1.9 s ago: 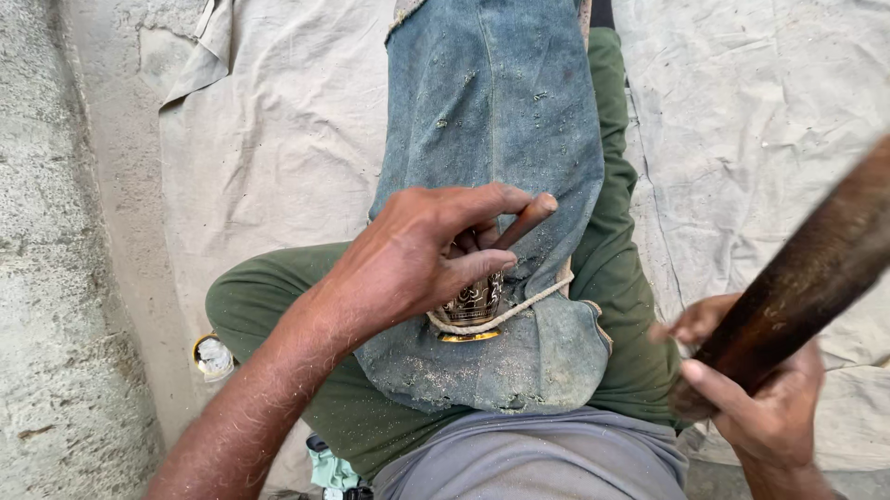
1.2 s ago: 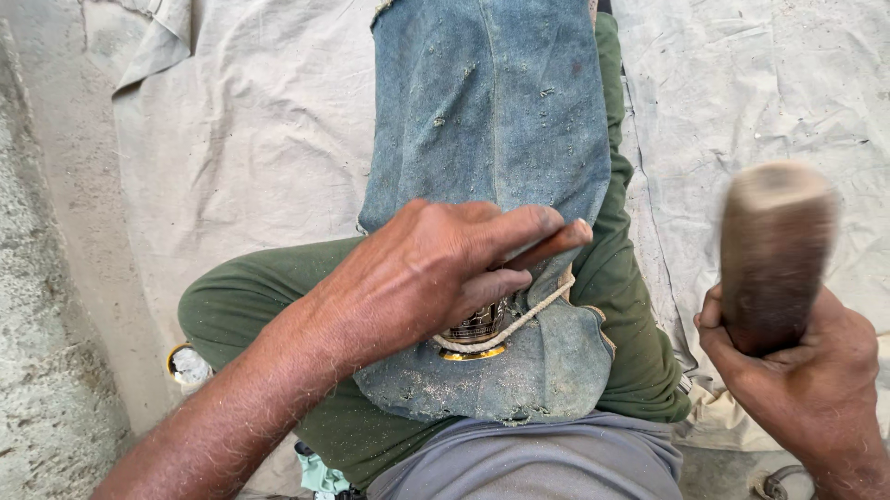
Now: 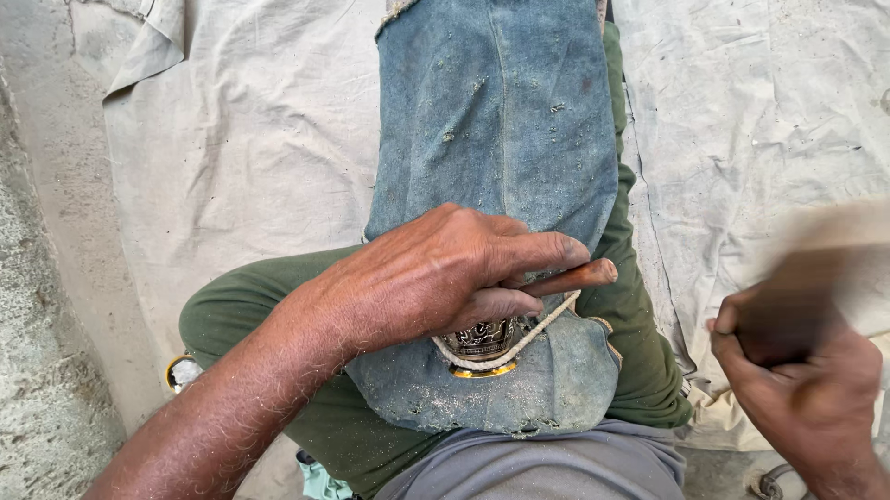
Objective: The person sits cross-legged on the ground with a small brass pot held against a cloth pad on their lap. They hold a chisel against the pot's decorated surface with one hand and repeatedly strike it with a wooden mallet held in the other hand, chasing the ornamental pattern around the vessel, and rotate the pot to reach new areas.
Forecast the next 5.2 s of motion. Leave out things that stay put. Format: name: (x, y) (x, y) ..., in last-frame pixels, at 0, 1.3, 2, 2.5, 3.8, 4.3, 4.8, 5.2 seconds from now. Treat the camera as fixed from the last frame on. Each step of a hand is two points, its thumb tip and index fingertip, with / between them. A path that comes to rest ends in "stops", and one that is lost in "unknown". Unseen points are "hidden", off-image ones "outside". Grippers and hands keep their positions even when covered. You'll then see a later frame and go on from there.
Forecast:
dark wooden mallet stick: (807, 285) (710, 339) (740, 284) (633, 227) (593, 228) (566, 223) (548, 193) (579, 213)
small brown chisel: (559, 282) (568, 309) (545, 243) (423, 281) (415, 262) (419, 263) stops
left hand: (538, 322)/(585, 259) (548, 337)/(610, 284) (546, 298)/(572, 219) (457, 283)/(423, 275) (449, 266)/(419, 243) (453, 263)/(426, 254) stops
right hand: (713, 329)/(730, 296) (692, 351)/(720, 325) (666, 327)/(689, 304) (682, 316)/(680, 229) (714, 263)/(669, 147) (696, 267)/(662, 149) (696, 272)/(669, 164) (693, 259)/(686, 160)

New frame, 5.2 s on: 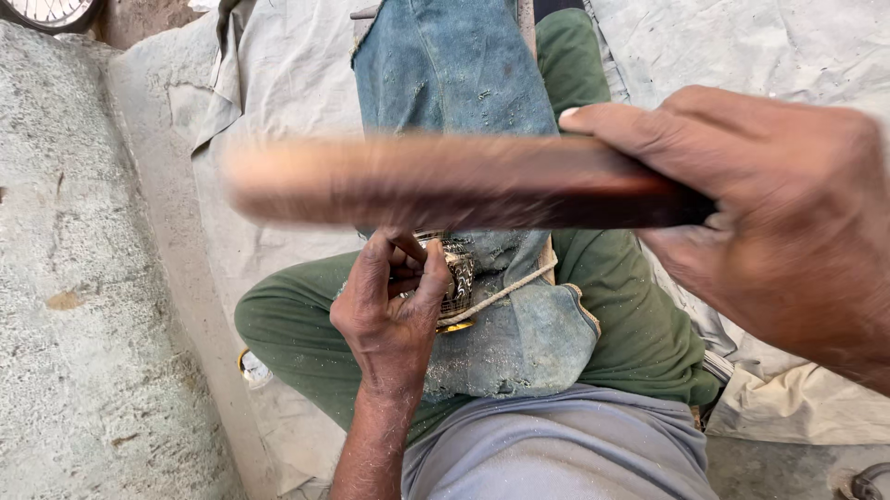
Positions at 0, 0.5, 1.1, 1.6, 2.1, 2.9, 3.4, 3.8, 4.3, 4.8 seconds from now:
dark wooden mallet stick: (508, 181) (538, 91) (505, 210) (598, 175) (716, 171) (631, 131) (544, 160) (533, 58) (537, 116) (513, 103)
small brown chisel: (410, 246) (413, 243) (389, 271) (424, 238) (488, 213) (420, 255) (434, 253) (434, 245) (432, 237) (436, 236)
left hand: (436, 246)/(411, 237) (438, 248)/(405, 220) (415, 291)/(397, 256) (450, 264)/(428, 225) (497, 255)/(500, 177) (456, 259)/(421, 241) (466, 260)/(424, 229) (465, 256)/(422, 219) (465, 251)/(425, 211) (463, 249)/(428, 210)
right hand: (630, 210)/(585, 117) (637, 192)/(613, 104) (495, 304)/(488, 243) (586, 280)/(600, 216) (665, 294)/(679, 265) (707, 203)/(713, 133) (709, 146)/(627, 99) (637, 143)/(599, 57) (715, 145)/(667, 68) (685, 167)/(652, 98)

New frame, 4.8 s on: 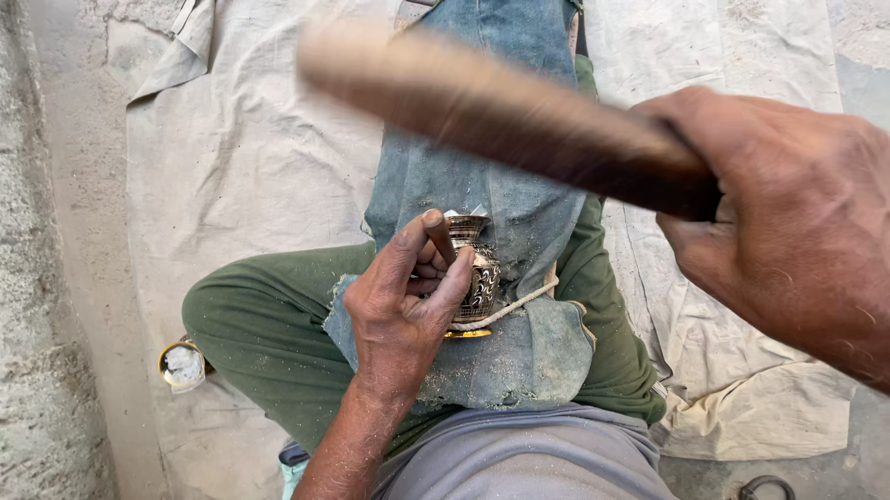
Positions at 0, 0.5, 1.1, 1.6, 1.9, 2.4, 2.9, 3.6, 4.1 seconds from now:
dark wooden mallet stick: (542, 125) (566, 117) (564, 121) (785, 90) (636, 118) (650, 172) (584, 214) (567, 213) (689, 118)
small brown chisel: (442, 240) (448, 242) (447, 240) (448, 241) (435, 253) (482, 249) (475, 250) stops
left hand: (466, 258)/(439, 213) (470, 257)/(444, 221) (469, 257)/(445, 213) (466, 258)/(441, 211) (463, 269)/(431, 218) (491, 278)/(483, 220) (490, 275)/(474, 219) (488, 270)/(471, 219) (485, 268)/(470, 216)
right hand: (689, 210)/(671, 146) (703, 201)/(678, 157) (693, 185)/(691, 135) (666, 158)/(677, 125) (717, 208)/(727, 174) (672, 268)/(686, 229) (673, 253)/(655, 206) (653, 233)/(652, 195) (641, 211)/(661, 168)

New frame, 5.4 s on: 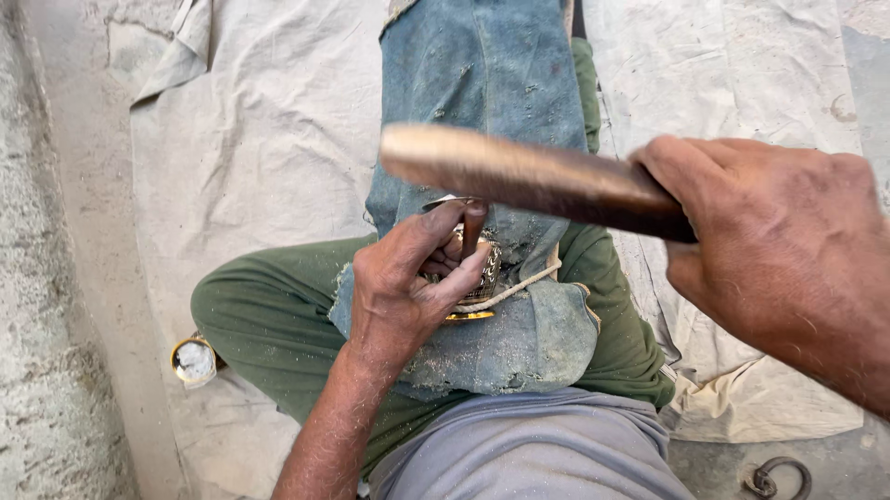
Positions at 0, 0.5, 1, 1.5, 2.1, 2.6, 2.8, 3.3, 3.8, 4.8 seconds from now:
dark wooden mallet stick: (563, 183) (650, 115) (587, 153) (825, 226) (695, 262) (748, 187) (780, 177) (691, 253) (714, 240) (822, 233)
small brown chisel: (471, 231) (476, 230) (478, 228) (485, 241) (515, 249) (510, 237) (508, 238) (513, 238) (522, 238) (542, 243)
left hand: (484, 251)/(467, 206) (485, 253)/(470, 205) (483, 254)/(473, 206) (495, 274)/(492, 215) (509, 281)/(525, 226) (509, 273)/(523, 205) (508, 273)/(514, 207) (513, 268)/(521, 212) (521, 265)/(530, 211) (536, 271)/(559, 219)
right hand: (665, 216)/(658, 165) (668, 222)/(671, 186) (686, 239)/(691, 197) (695, 289)/(741, 204) (736, 316)/(760, 295) (722, 300)/(759, 267) (735, 306)/(760, 276) (732, 320)/(756, 288) (734, 311)/(773, 282) (780, 332)/(809, 291)

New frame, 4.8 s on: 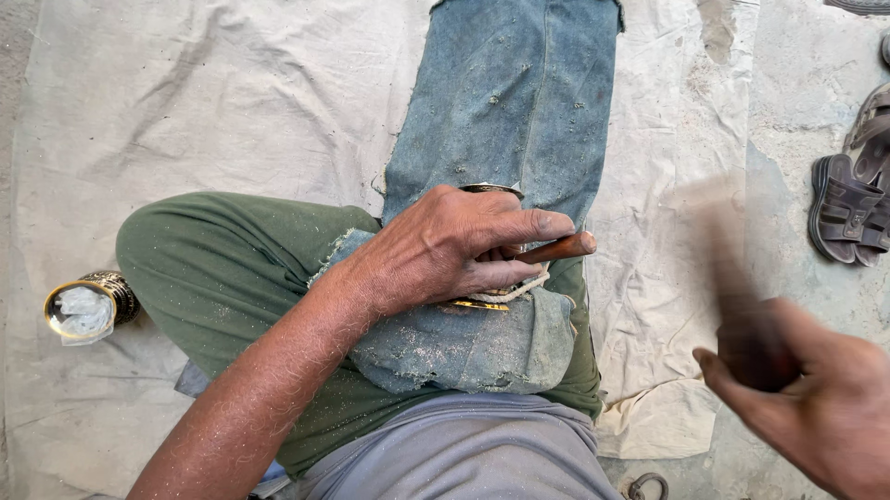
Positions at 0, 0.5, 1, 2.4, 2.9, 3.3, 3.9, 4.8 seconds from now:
dark wooden mallet stick: (737, 292) (699, 302) (706, 298) (770, 249) (683, 275) (712, 276) (834, 235) (868, 309)
small brown chisel: (548, 251) (547, 255) (535, 251) (527, 238) (528, 236) (527, 237) (526, 241) (523, 244)
left hand: (534, 277)/(572, 231) (531, 275)/(570, 233) (524, 275)/(561, 228) (516, 268)/(545, 208) (516, 268)/(544, 211) (517, 267)/(543, 207) (514, 271)/(549, 218) (508, 274)/(544, 225)
right hand: (694, 366)/(719, 336) (699, 378)/(742, 354) (676, 375)/(705, 356) (715, 367)/(753, 355) (702, 352)/(737, 320) (705, 361)/(734, 336) (709, 349)/(745, 334) (711, 348)/(756, 360)

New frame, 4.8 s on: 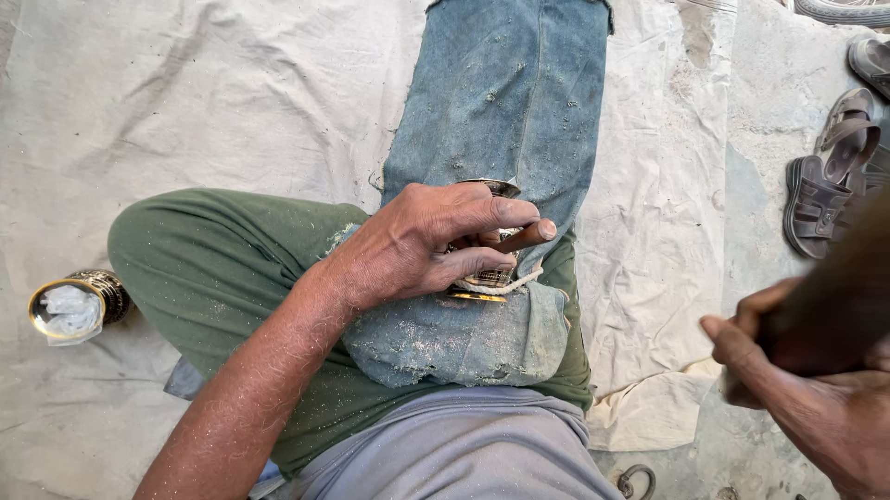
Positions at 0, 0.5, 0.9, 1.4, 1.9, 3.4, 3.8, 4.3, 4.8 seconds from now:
dark wooden mallet stick: (841, 299) (733, 229) (659, 167) (629, 184) (667, 151) (602, 240) (518, 242) (643, 281) (619, 281)
small brown chisel: (519, 239) (477, 196) (460, 206) (470, 209) (475, 225) (414, 206) (435, 228) (538, 235) (538, 247)
small engraved brass pot: (484, 243) (484, 243) (484, 243) (484, 243) (484, 243) (484, 243) (477, 246) (486, 282) (486, 282)
left hand: (504, 269)/(539, 220) (490, 229)/(481, 166) (485, 233)/(459, 183) (487, 240)/(469, 185) (494, 247)/(485, 188) (427, 239)/(418, 177) (436, 259)/(430, 205) (517, 263)/(566, 219) (515, 268)/(565, 232)
right hand: (697, 339)/(739, 350) (680, 308)/(702, 264) (703, 231)/(721, 161) (662, 215)/(658, 174) (661, 234)/(688, 169) (549, 325)/(559, 292) (495, 325)/(490, 263) (580, 338)/(594, 319) (597, 317)/(610, 290)

